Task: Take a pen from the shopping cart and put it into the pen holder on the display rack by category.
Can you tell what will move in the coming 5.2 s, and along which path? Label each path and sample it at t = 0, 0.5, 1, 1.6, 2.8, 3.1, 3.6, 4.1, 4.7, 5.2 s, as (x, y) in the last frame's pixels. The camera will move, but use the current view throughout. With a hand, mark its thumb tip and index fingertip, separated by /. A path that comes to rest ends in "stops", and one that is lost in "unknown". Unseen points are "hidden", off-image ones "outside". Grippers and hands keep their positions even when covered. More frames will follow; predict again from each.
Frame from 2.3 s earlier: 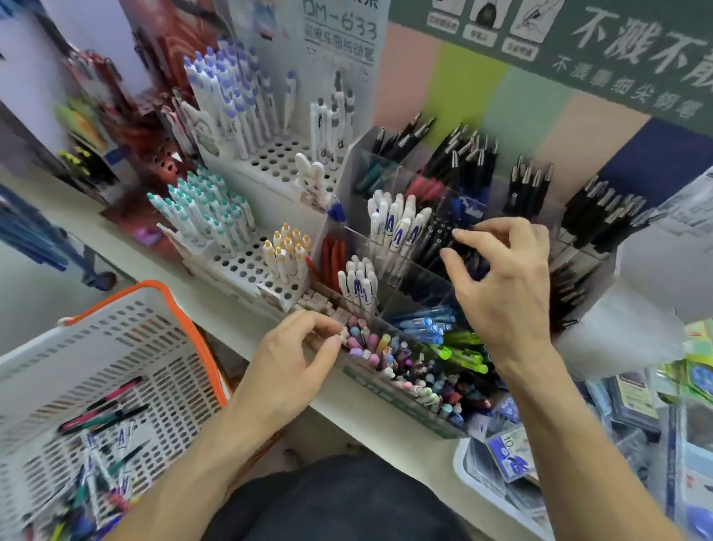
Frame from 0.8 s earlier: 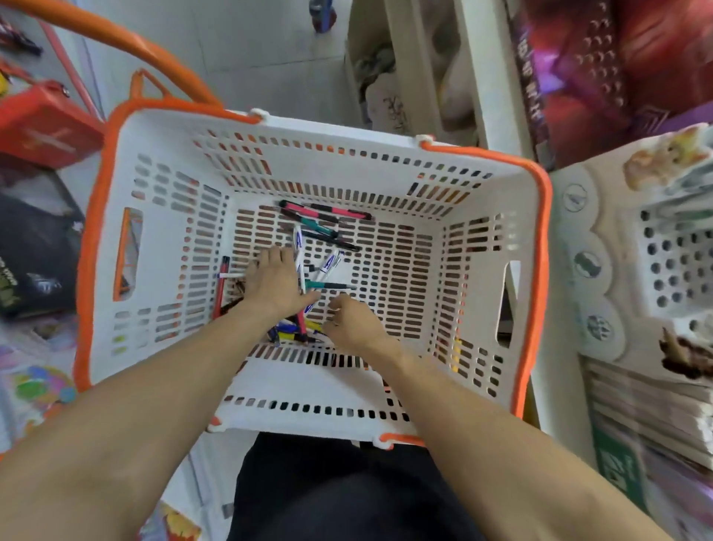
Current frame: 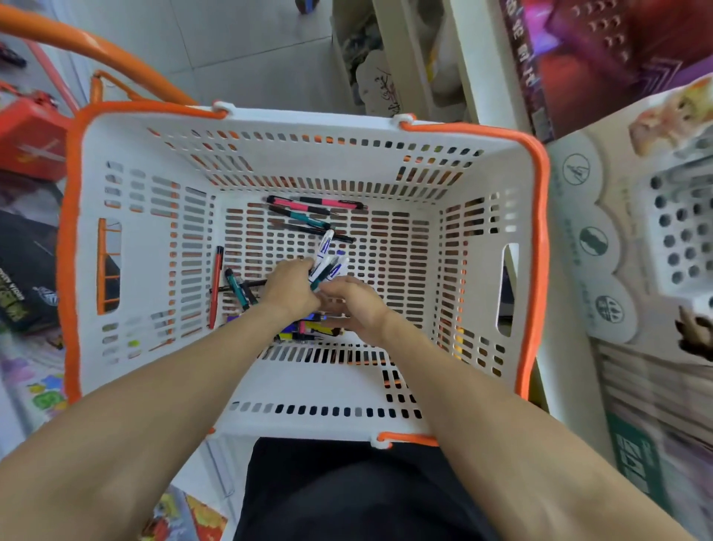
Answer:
bunch of assorted pens: (315, 273) (292, 245) (341, 350) (336, 353) (357, 333) (370, 356) outside hidden hidden hidden
pink pen with black grip: hidden (310, 288) (346, 375) hidden hidden hidden hidden outside hidden hidden
left hand: (324, 297)/(317, 276) (314, 227)/(311, 236) (367, 316)/(364, 321) (354, 326)/(366, 330) (381, 323)/(372, 317) (386, 347)/(379, 338) (562, 446)/(545, 442) outside outside outside
right hand: (317, 290)/(320, 288) (362, 274)/(359, 278) (328, 266)/(333, 252) (324, 396)/(319, 276) (361, 231)/(334, 268) (358, 277)/(344, 290) (529, 358)/(532, 318) outside outside outside

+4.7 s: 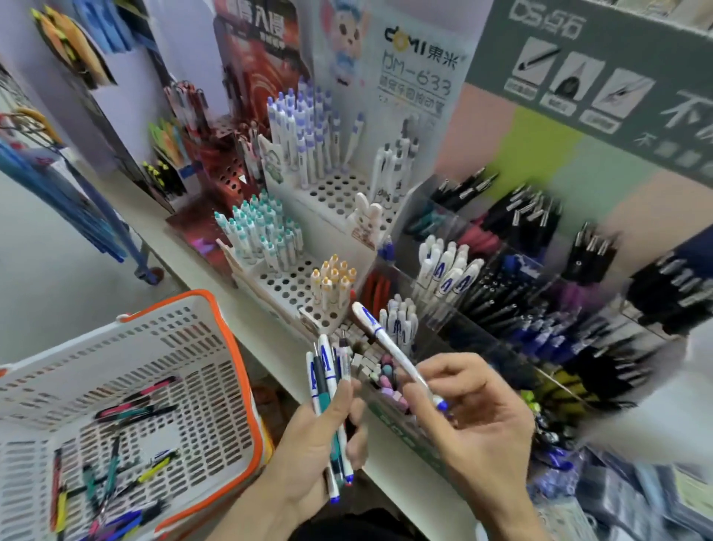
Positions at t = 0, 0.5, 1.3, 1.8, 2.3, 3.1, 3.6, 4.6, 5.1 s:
bunch of assorted pens: (332, 415) (368, 394) (392, 386) (394, 391) (396, 396) (411, 409) (397, 393) (416, 444) (411, 455)
white pen with black grip: (342, 384) (387, 382) (501, 357) (448, 376) (403, 393) (423, 403) (401, 394) hidden hidden
translucent blue pen: hidden hidden hidden hidden hidden (455, 394) (503, 332) (423, 447) (432, 465)
left hand: (358, 379)/(364, 393) (406, 395)/(410, 381) (437, 383)/(417, 405) unknown
right hand: (410, 383)/(436, 396) (404, 396)/(405, 389) (518, 357)/(532, 335) unknown

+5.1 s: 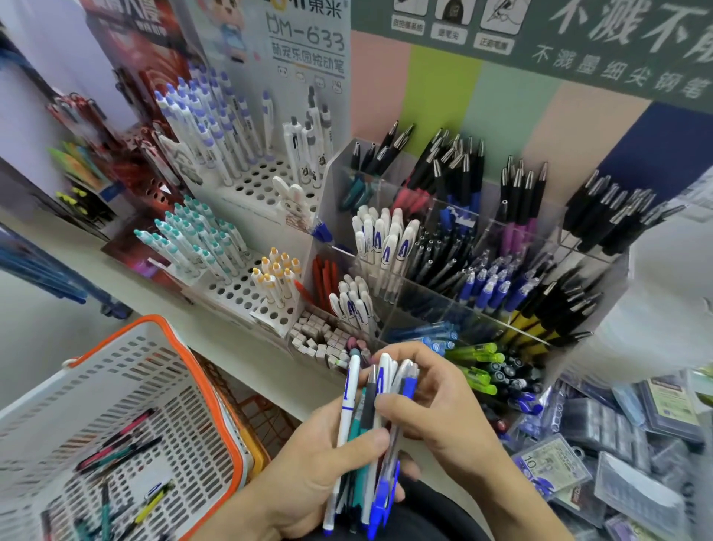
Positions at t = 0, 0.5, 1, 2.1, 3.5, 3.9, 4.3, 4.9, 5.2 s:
bunch of assorted pens: (370, 441) (374, 439) (356, 421) (353, 440) (340, 413) (367, 384) (421, 395) (447, 402) (443, 403)
white pen with black grip: hidden hidden hidden (379, 432) (403, 371) (520, 296) (666, 224) (591, 233) (575, 225)
translucent blue pen: (393, 446) (389, 462) (361, 432) (359, 450) (345, 435) (372, 402) (425, 424) (448, 430) (451, 426)
pink pen with black grip: hidden hidden hidden hidden hidden hidden (441, 395) (467, 402) (469, 397)
left hand: (393, 433)/(407, 389) (415, 455)/(416, 422) (393, 431)/(395, 405) (372, 400)/(405, 402) (388, 410)/(383, 398) (412, 355)/(405, 382) (470, 373)/(461, 400) (493, 379)/(492, 406) (480, 406)/(490, 408)
right hand: (377, 405)/(373, 366) (370, 379)/(380, 363) (461, 311)/(478, 299) (360, 382)/(354, 349) (424, 340)/(429, 325) (597, 280)/(619, 269) outside (610, 234)/(619, 175) (561, 276)/(564, 260)

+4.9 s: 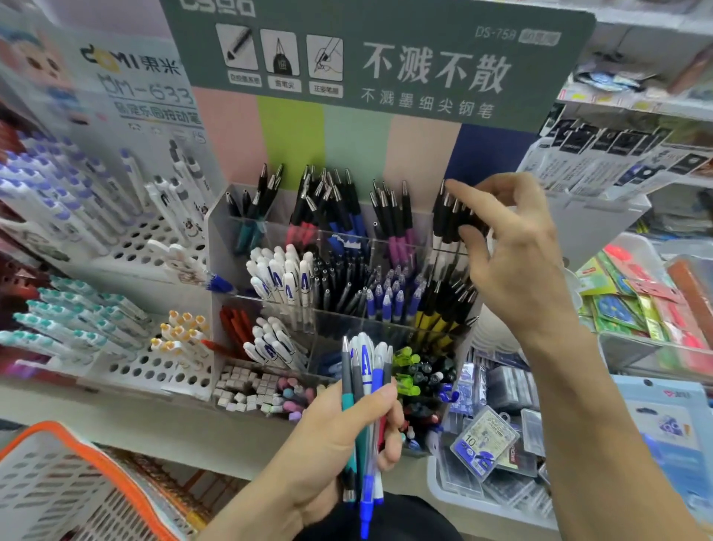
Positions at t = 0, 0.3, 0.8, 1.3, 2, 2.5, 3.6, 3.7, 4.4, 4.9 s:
bunch of assorted pens: (365, 424) (364, 426) (356, 443) (334, 444) (329, 434) (300, 430) (269, 435) (279, 437) (282, 425) (263, 426)
white pen with black grip: (453, 234) (440, 230) (440, 230) (440, 230) (440, 230) hidden hidden hidden hidden hidden
translucent blue pen: (371, 452) (375, 445) (371, 460) (380, 395) (382, 384) (282, 223) hidden hidden hidden hidden
pink pen with black grip: (383, 418) (386, 412) hidden hidden (347, 427) (315, 417) (292, 434) (304, 434) (357, 221) (299, 209)
left hand: (400, 388)/(406, 413) (397, 417)/(406, 415) (393, 420)/(389, 425) (369, 408)/(374, 429) (367, 398)/(377, 423) (330, 390)/(339, 391) (305, 401)/(315, 402) (318, 405)/(327, 405) (318, 368)/(322, 414) (293, 375)/(301, 415)
right hand: (468, 231)/(460, 183) (433, 280)/(431, 267) (378, 368)/(369, 357) (404, 340)/(402, 334) (405, 337)/(411, 313) (310, 204)/(328, 177) (280, 361)/(286, 332) (294, 370)/(300, 346) (388, 208)/(413, 194) (288, 176)/(292, 174)

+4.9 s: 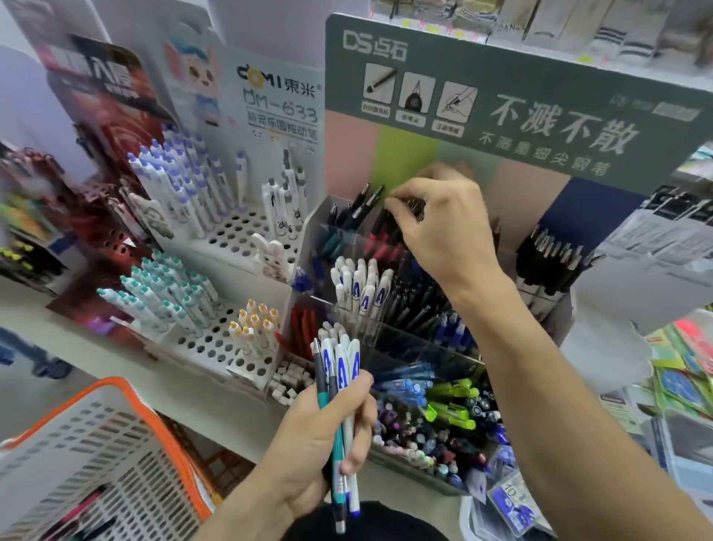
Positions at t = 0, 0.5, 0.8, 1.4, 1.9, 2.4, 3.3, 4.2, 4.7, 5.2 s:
bunch of assorted pens: (340, 424) (345, 435) (365, 446) (326, 441) (332, 446) (343, 455) (328, 453) (323, 454) (326, 451) (333, 441)
white pen with blue clip: hidden (359, 429) (379, 441) (395, 316) (354, 352) hidden hidden hidden hidden hidden
white pen with blue clip: hidden hidden hidden hidden (345, 437) (364, 443) (355, 359) hidden hidden hidden
white pen with blue clip: hidden hidden hidden hidden hidden (350, 432) (338, 437) (390, 373) (357, 357) (361, 352)
white pen with blue clip: hidden hidden hidden hidden hidden (338, 438) (324, 450) (322, 448) (323, 446) (331, 433)
teal pen with black grip: hidden hidden hidden hidden hidden hidden hidden (331, 469) (333, 457) (338, 451)
left hand: (373, 382)/(375, 422) (377, 391)/(388, 400) (404, 408)/(423, 413) (351, 388)/(363, 403) (357, 419)/(362, 407) (369, 418)/(384, 416) (343, 417)/(359, 416) (344, 413)/(356, 415) (337, 412)/(346, 409) (343, 411)/(359, 391)
right hand: (390, 198)/(392, 197) (371, 350)/(367, 331) (391, 387)/(391, 381) (406, 315)/(423, 285) (363, 345)/(351, 332) (363, 398)/(364, 377) (362, 350)/(350, 338) (407, 346)/(421, 326) (356, 346)/(362, 329) (368, 352)/(355, 342)

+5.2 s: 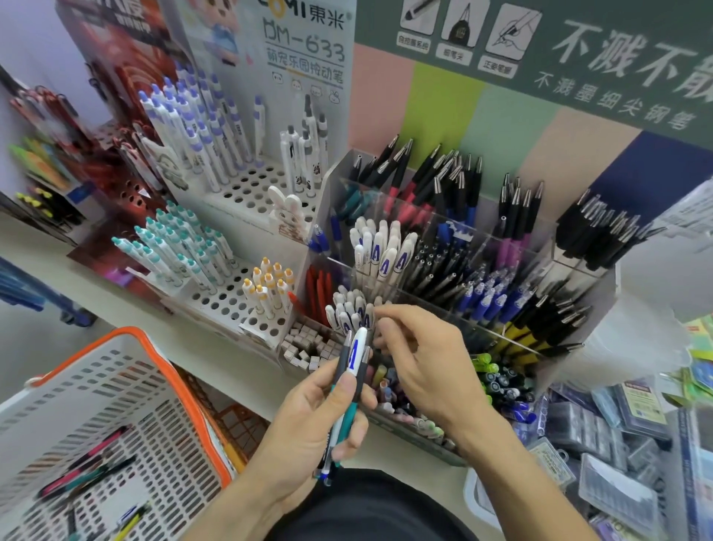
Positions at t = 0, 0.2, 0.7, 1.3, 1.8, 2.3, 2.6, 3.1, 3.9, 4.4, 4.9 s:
bunch of assorted pens: (344, 404) (349, 418) (334, 410) (327, 399) (348, 396) hidden hidden hidden hidden hidden hidden
white pen with blue clip: (344, 396) (359, 399) (440, 299) (366, 326) (381, 322) stops
teal pen with black grip: (350, 415) (350, 434) (343, 414) (332, 399) (353, 403) (425, 157) (383, 136) (368, 168) hidden hidden hidden
teal pen with black grip: (326, 401) (326, 403) (326, 410) (321, 395) (342, 388) (328, 379) (332, 356) (333, 345) (343, 268) (393, 90) (372, 169)
left hand: (356, 376)/(375, 357) (376, 387)/(390, 380) (346, 369)/(380, 379) (337, 367)/(355, 365) (358, 379)/(382, 379) (333, 351)/(366, 354) (336, 341)/(364, 331) (336, 342)/(365, 322) (347, 284)/(351, 258) (337, 214)/(315, 167) (369, 189)/(349, 146)
right hand: (385, 318)/(373, 308) (379, 358)/(374, 353) (469, 286)/(474, 266) (363, 323)/(369, 315) (370, 341)/(365, 329) (483, 141)/(506, 134) (398, 91)/(408, 85) (382, 113)/(379, 117) (383, 241)/(395, 238) (429, 62)/(440, 50) (384, 144)/(389, 138)

